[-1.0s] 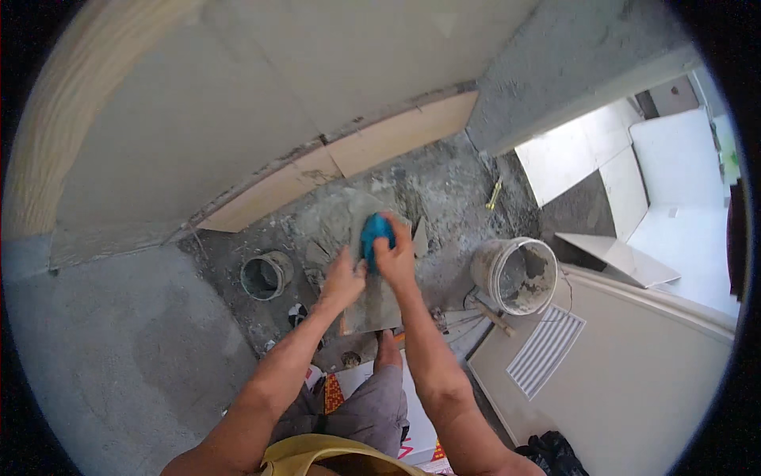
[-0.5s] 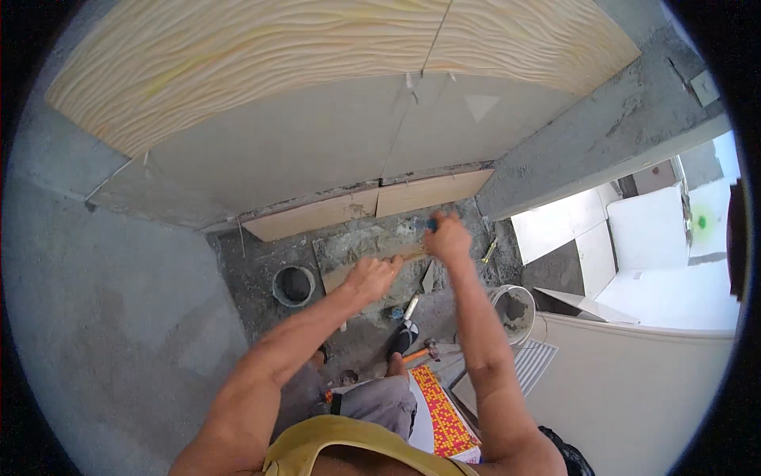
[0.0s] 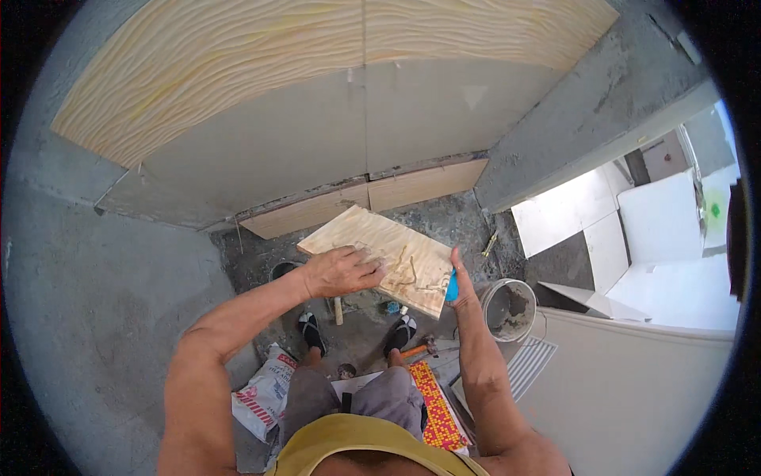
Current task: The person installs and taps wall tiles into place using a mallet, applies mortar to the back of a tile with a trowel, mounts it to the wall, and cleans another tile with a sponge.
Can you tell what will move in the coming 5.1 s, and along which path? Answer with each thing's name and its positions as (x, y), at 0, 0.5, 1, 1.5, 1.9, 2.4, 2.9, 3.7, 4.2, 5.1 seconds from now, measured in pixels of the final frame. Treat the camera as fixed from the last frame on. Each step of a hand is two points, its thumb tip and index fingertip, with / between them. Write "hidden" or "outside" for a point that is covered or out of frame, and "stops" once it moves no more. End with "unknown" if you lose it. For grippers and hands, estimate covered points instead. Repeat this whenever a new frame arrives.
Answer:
beige wood-grain tile: (383, 257) (426, 261) (406, 244) (384, 243) (382, 260) (377, 282) (386, 256) (428, 253) (461, 256) (426, 267)
blue sponge: (452, 287) (499, 284) (417, 262) (413, 253) (423, 244) (402, 225) (373, 278) (447, 255) (499, 304) hidden
left hand: (363, 278)/(380, 270) (364, 255)/(356, 233) (389, 258)/(389, 257) (361, 250)/(364, 257) (358, 265)/(359, 268) (366, 287)/(355, 291) (359, 266)/(363, 266) (422, 269)/(417, 261) (453, 261)/(445, 257) (380, 284)/(376, 269)
right hand: (446, 255)/(431, 254) (490, 251)/(474, 247) (419, 252)/(434, 241) (409, 246)/(418, 240) (416, 244)/(424, 237) (397, 219)/(403, 215) (379, 262)/(379, 258) (436, 250)/(443, 247) (505, 296)/(509, 298) (476, 243)/(485, 233)

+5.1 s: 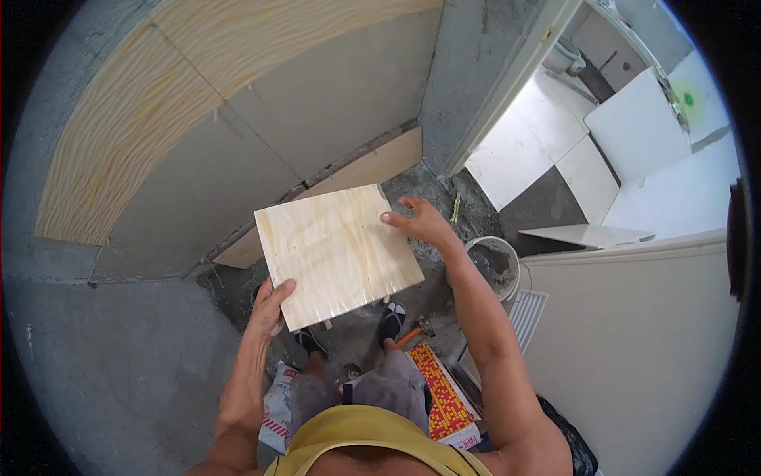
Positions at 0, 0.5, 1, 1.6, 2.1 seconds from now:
beige wood-grain tile: (339, 253) (301, 285) (282, 278) (298, 263) (308, 264)
left hand: (292, 281)/(295, 268) (259, 314)/(264, 299) (243, 300)/(249, 289) (271, 278)/(273, 269) (281, 285)/(284, 279)
right hand: (390, 215)/(409, 201) (367, 213)/(379, 214) (375, 215)/(386, 224) (483, 282)/(497, 278) (483, 277)/(489, 279)

